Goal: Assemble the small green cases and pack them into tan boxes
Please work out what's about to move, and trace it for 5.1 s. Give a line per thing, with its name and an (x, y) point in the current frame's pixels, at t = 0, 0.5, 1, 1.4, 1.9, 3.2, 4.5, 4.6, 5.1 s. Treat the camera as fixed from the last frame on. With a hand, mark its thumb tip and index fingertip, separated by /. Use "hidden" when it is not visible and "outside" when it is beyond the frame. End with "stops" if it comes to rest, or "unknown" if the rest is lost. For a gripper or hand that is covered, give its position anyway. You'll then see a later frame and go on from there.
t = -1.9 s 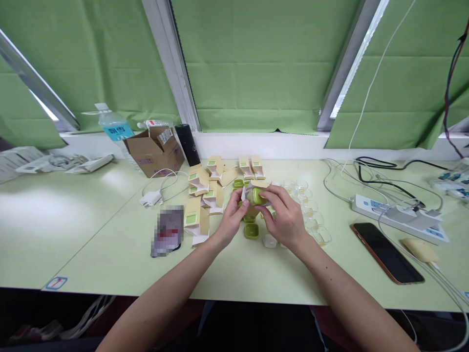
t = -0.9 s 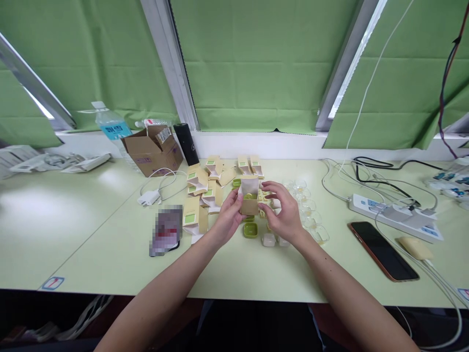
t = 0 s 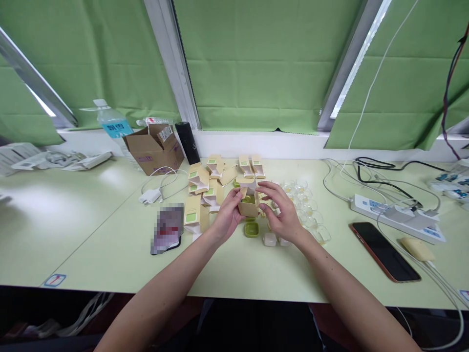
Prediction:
tan cardboard box: (248, 202) (255, 206) (256, 206) (255, 206) (255, 207) (252, 203) (251, 204) (251, 204) (280, 161)
left hand: (245, 191)/(244, 192) (253, 198)/(254, 195) (254, 198)/(253, 196) (249, 193)/(254, 194) (253, 198)/(251, 193) (250, 198)/(247, 190) (243, 191)/(247, 181) (244, 191)/(248, 183) (236, 187)/(233, 186)
right hand: (262, 204)/(254, 191) (266, 196)/(263, 186) (263, 201)/(270, 184) (265, 199)/(260, 195) (262, 201)/(258, 200) (259, 207)/(256, 196) (259, 204)/(259, 185) (257, 205)/(258, 185) (282, 167)/(284, 154)

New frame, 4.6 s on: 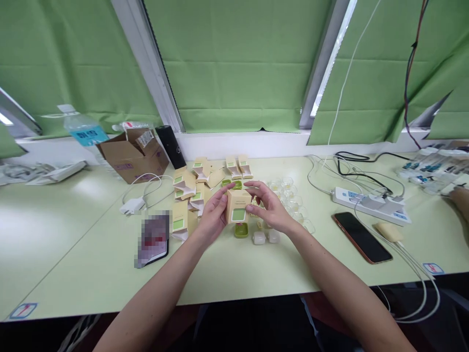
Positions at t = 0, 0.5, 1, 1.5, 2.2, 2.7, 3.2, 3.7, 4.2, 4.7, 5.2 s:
tan cardboard box: (237, 206) (266, 161) (277, 164) stops
green case base: (240, 231) (240, 231) (240, 231) (240, 231) (240, 231) (242, 231) (239, 212) (235, 204) (236, 199) (245, 204) (248, 206)
small yellow loop: hidden (260, 225) (260, 225) (260, 225) (260, 225) (260, 225) (260, 216) (261, 206) (261, 195) (254, 203) (251, 205)
left hand: (230, 194)/(234, 185) (222, 190)/(220, 189) (229, 193)/(228, 193) (229, 194)/(229, 193) (233, 206)/(234, 204) (247, 239)/(242, 226) (243, 219)/(246, 205) (239, 211)/(238, 194) (241, 205)/(239, 189) (242, 206)/(248, 194) (244, 209)/(250, 196)
right hand: (244, 207)/(244, 187) (268, 167)/(269, 154) (279, 167)/(279, 158) (278, 169)/(274, 167) (277, 177)/(273, 176) (276, 202)/(272, 207) (266, 220)/(262, 225) (264, 222)/(260, 226) (265, 200)/(261, 199) (259, 204)/(252, 206) (258, 206)/(249, 208)

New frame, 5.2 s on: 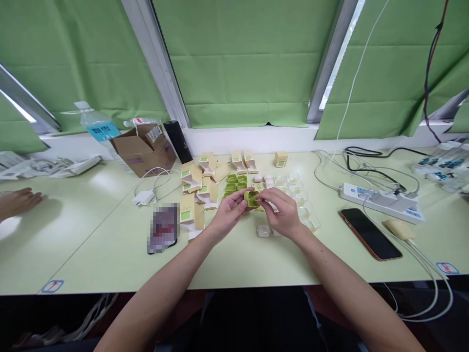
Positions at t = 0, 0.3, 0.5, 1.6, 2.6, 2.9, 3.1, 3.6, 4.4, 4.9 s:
small yellow loop: (256, 198) (256, 198) (255, 198) hidden (247, 198) (246, 199) (245, 197) hidden hidden hidden
left hand: (249, 202)/(255, 190) (250, 204)/(255, 190) (249, 203)/(255, 190) (254, 212)/(254, 196) (250, 200)/(245, 201) (250, 199)/(245, 203) (247, 196)/(242, 200) (248, 203)/(252, 193) (247, 204)/(255, 194) (241, 198)/(246, 189)
right hand: (263, 199)/(254, 200) (262, 200)/(254, 200) (262, 201)/(252, 201) (260, 203)/(251, 207) (254, 205)/(254, 192) (254, 206)/(252, 193) (256, 203)/(255, 190) (254, 206)/(251, 194) (256, 206)/(248, 206) (256, 208)/(255, 197)

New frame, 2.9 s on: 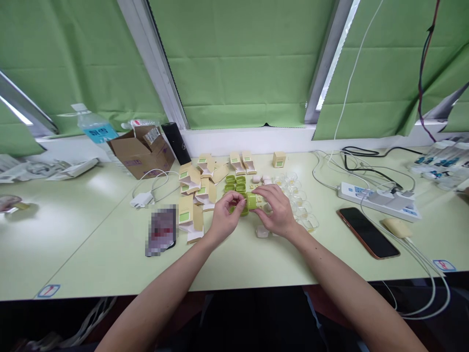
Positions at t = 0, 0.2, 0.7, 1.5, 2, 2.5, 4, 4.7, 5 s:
green case base: (252, 201) (253, 199) (250, 201) (249, 201) (244, 195) (231, 187) (248, 199) stops
white rounded insert: (262, 232) (262, 232) (262, 232) (262, 232) (262, 232) (261, 231) (258, 200) stops
left hand: (248, 199)/(243, 204) (245, 197)/(241, 201) (246, 204)/(251, 194) (245, 205)/(253, 195) (240, 199)/(245, 189) (231, 191)/(231, 184) (249, 204)/(245, 192) (250, 205)/(247, 191) (247, 204)/(246, 187)
right hand: (252, 207)/(251, 193) (255, 204)/(253, 191) (253, 207)/(250, 194) (255, 207)/(247, 206) (254, 208)/(253, 198) (259, 234)/(261, 223) (256, 198)/(252, 195) (251, 201)/(249, 199) (251, 200)/(248, 199)

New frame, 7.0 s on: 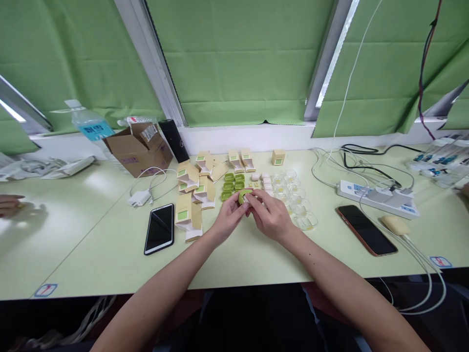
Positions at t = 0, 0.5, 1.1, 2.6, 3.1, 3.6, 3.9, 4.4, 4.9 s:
green case base: (244, 197) (243, 198) (243, 198) (240, 200) (241, 199) (241, 199) (244, 196) (237, 193) (237, 189)
white rounded insert: (247, 199) (246, 200) (245, 200) (243, 202) (243, 201) (243, 201) (249, 198) (243, 192) (242, 190)
left hand: (251, 203)/(254, 193) (249, 205)/(252, 197) (250, 204)/(252, 193) (252, 206)/(253, 195) (251, 203)/(252, 199) (251, 204)/(253, 200) (246, 203)/(253, 193) (240, 196)/(241, 188) (240, 196)/(239, 183)
right hand: (253, 204)/(243, 196) (250, 207)/(240, 196) (250, 209)/(241, 197) (250, 208)/(239, 196) (250, 206)/(240, 196) (249, 206)/(239, 197) (251, 203)/(247, 191) (266, 192)/(261, 182) (318, 224)/(309, 219)

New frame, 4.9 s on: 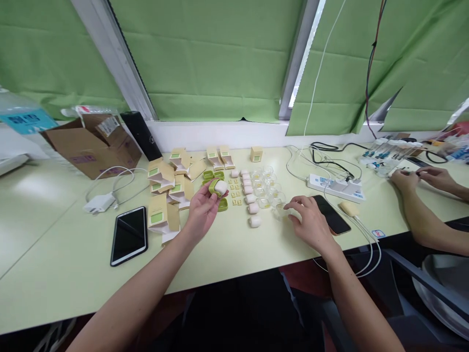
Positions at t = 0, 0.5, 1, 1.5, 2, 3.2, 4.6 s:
green case base: (215, 187) (216, 187) (210, 184) (216, 187) (221, 190) (230, 189) (231, 191)
clear plastic cover: (281, 210) (265, 192) (236, 185) (231, 191) (230, 192) (226, 195) (227, 195)
left hand: (218, 194)/(217, 181) (220, 194)/(218, 180) (215, 192)/(210, 176) (219, 195)/(216, 177) (222, 199)/(222, 180) (231, 198)/(225, 184) (228, 200)/(225, 183)
right hand: (292, 214)/(284, 211) (274, 197)/(277, 197) (240, 184)/(241, 176) (234, 190)/(232, 186) (233, 191)/(230, 188) (230, 195)/(233, 182) (229, 197)/(237, 187)

